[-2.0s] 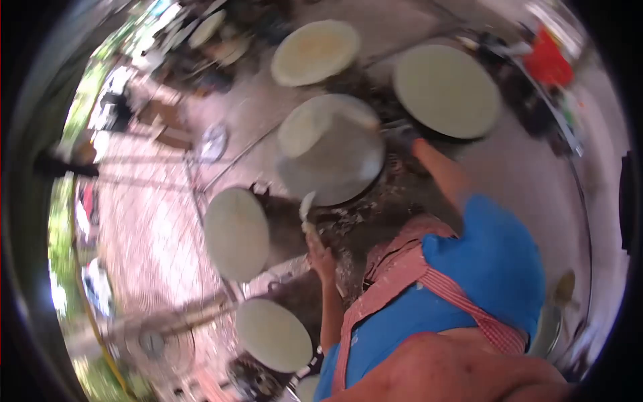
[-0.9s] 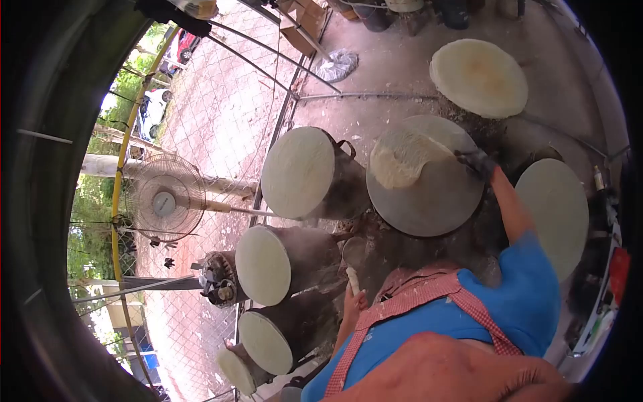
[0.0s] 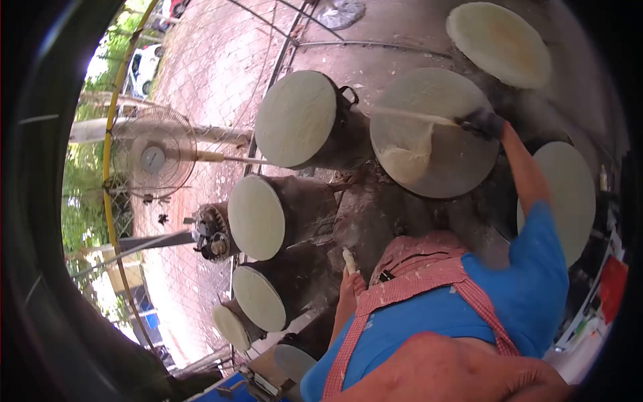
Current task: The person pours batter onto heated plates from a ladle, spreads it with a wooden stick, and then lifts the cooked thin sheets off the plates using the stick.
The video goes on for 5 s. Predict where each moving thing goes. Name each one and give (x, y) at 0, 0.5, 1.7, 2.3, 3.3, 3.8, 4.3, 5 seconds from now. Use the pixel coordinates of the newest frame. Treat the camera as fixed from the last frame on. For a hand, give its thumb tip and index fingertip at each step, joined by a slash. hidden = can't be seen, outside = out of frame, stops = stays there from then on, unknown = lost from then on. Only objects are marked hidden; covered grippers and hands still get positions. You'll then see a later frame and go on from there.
metal ladle with pale handle: (349, 259) (331, 260) (341, 269) (352, 257) (344, 227) (405, 186) (365, 228) (409, 149)
long flat wooden spreading stick: (420, 117) (486, 195) (480, 173) (485, 112) (459, 161) (440, 194) (432, 181) (466, 174)
left hand: (358, 273)/(352, 263) (333, 273)/(331, 274) (334, 288)/(329, 297) (346, 274)/(345, 285) (341, 237)/(336, 246) (413, 190)/(408, 196) (364, 230)/(360, 239) (410, 152)/(406, 159)
right hand: (470, 136)/(462, 132) (474, 277)/(471, 276) (485, 222)/(487, 215) (495, 156)/(497, 150) (485, 201)/(488, 193) (457, 238)/(464, 228) (448, 253)/(453, 244) (486, 240)/(489, 233)

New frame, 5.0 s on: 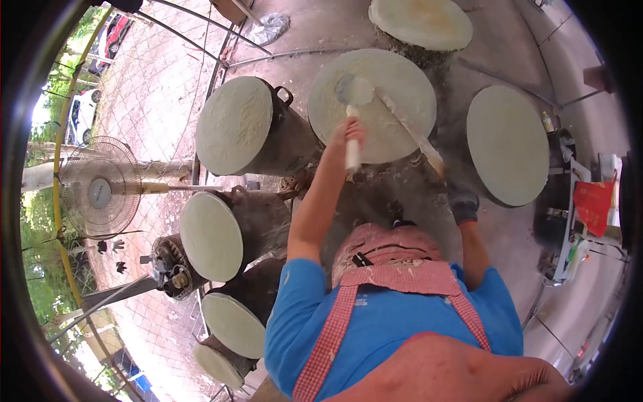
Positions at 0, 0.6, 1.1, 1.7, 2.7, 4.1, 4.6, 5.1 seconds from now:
metal ladle with pale handle: (353, 116) (277, 267) (367, 382) (415, 362) outside outside (356, 397) (355, 398)
long flat wooden spreading stick: (412, 131) (297, 170) (300, 342) (381, 392) outside (283, 385) (288, 383) (299, 395)
left hand: (354, 119)/(352, 125) (285, 268)/(286, 271) (380, 378)/(378, 377) (409, 360)/(411, 359) outside outside (363, 390)/(358, 398) (366, 389)/(360, 397)
right hand: (451, 185)/(452, 179) (352, 190)/(348, 182) (308, 307)/(303, 303) (368, 391)/(361, 388) (353, 392)/(350, 390) (285, 368)/(282, 367) (294, 375)/(294, 372) (293, 380)/(292, 376)

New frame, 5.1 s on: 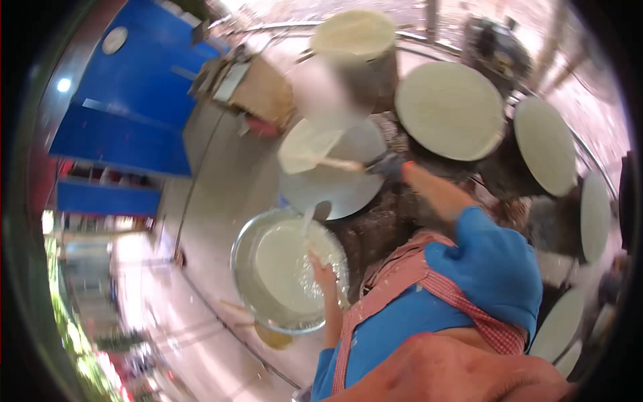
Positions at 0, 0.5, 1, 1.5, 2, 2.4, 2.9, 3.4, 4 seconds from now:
metal ladle with pale handle: (309, 246) (314, 245) (315, 252) (332, 292) (349, 304) (348, 318) (341, 330) (345, 347) (363, 306)
long flat wooden spreading stick: (330, 162) (330, 121) (319, 161) (336, 174) (344, 180) (349, 183) (337, 227) (363, 207) (367, 158)
left hand: (329, 268)/(310, 254) (332, 263)/(311, 254) (335, 266)/(312, 260) (351, 295)/(334, 295) (368, 305)/(351, 309) (367, 319)/(349, 320) (350, 337)/(349, 336) (351, 357)/(361, 364) (369, 321)/(373, 329)
right hand: (371, 168)/(369, 164) (373, 151)/(363, 148) (367, 144)/(358, 144) (367, 140)/(360, 143) (369, 135)/(363, 139) (380, 137)/(375, 138) (388, 239)/(387, 232) (397, 221)/(395, 215) (399, 186)/(394, 179)

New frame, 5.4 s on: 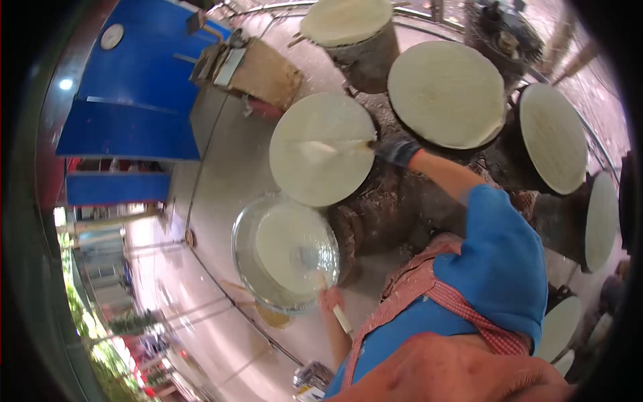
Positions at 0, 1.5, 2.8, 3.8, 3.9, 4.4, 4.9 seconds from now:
metal ladle with pale handle: (321, 282) (423, 256) (423, 267) (393, 228) (392, 230) (370, 232) (303, 278)
long flat wooden spreading stick: (335, 146) (463, 177) (441, 160) outside outside outside (294, 226)
thin round pale cooked sheet: (446, 94) (446, 94) (448, 93) outside (338, 7) (347, 17) (347, 17)
left hand: (322, 287)/(324, 293) (417, 259)/(430, 251) (420, 275)/(427, 270) (398, 241)/(400, 228) (396, 241)/(398, 228) (375, 245)/(375, 229) (311, 280)/(309, 278)
right hand: (378, 146)/(381, 141) (502, 219)/(507, 208) (490, 130)/(486, 125) outside outside (373, 13)/(381, 13) (308, 201)/(305, 194)

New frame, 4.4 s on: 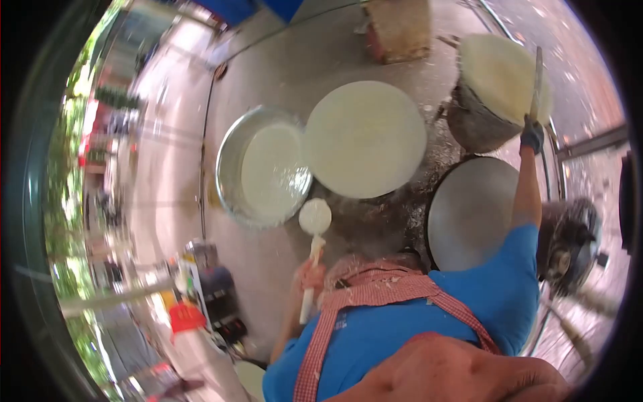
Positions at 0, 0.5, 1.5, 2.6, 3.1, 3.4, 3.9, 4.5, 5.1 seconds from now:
metal ladle with pale handle: (316, 249) (256, 206) (118, 198) (441, 279) (488, 229) (484, 199) (384, 221) stops
long flat wooden spreading stick: (537, 85) (285, 170) (165, 148) (467, 343) (504, 292) (505, 259) (485, 254) (480, 236) (516, 231)
left hand: (310, 260)/(321, 251) (259, 213)/(260, 210) (132, 210)/(129, 198) (433, 289)/(435, 280) (471, 238)/(492, 224) (461, 220)/(481, 197) (365, 238)/(382, 217) stops
right hand: (526, 114)/(531, 119) (311, 168)/(316, 160) (220, 196)/(221, 183) (422, 370)/(433, 369) (467, 313)/(473, 308) (478, 285)/(481, 279) (470, 289)/(476, 285) (468, 286)/(474, 282) (506, 283)/(505, 276)

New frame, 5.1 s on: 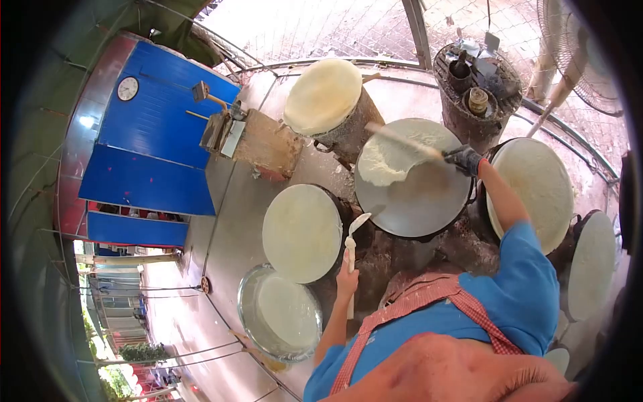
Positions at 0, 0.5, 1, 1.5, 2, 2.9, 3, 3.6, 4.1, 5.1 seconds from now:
metal ladle with pale handle: (351, 247) (357, 288) (360, 305) (355, 317) (336, 324) (348, 327) (357, 320) (362, 313) (339, 312) (376, 258)
long flat wooden spreading stick: (407, 142) (397, 180) (404, 199) (442, 213) (399, 246) (455, 206) (453, 203) (430, 185) (438, 192) (420, 232)
left hand: (354, 273)/(344, 252) (369, 303)/(356, 289) (370, 321)/(362, 309) (362, 331)/(356, 320) (333, 343)/(335, 331) (342, 340)/(344, 352) (352, 334)/(354, 345) (361, 326)/(361, 332) (338, 324)/(337, 330) (378, 262)/(376, 269)
right hand: (452, 165)/(448, 163) (449, 180)/(444, 179) (446, 180)/(448, 179) (510, 200)/(509, 204) (422, 285)/(424, 276) (465, 242)/(465, 235) (456, 234)/(458, 225) (447, 207)/(451, 197) (457, 232)/(457, 226) (449, 281)/(449, 271)

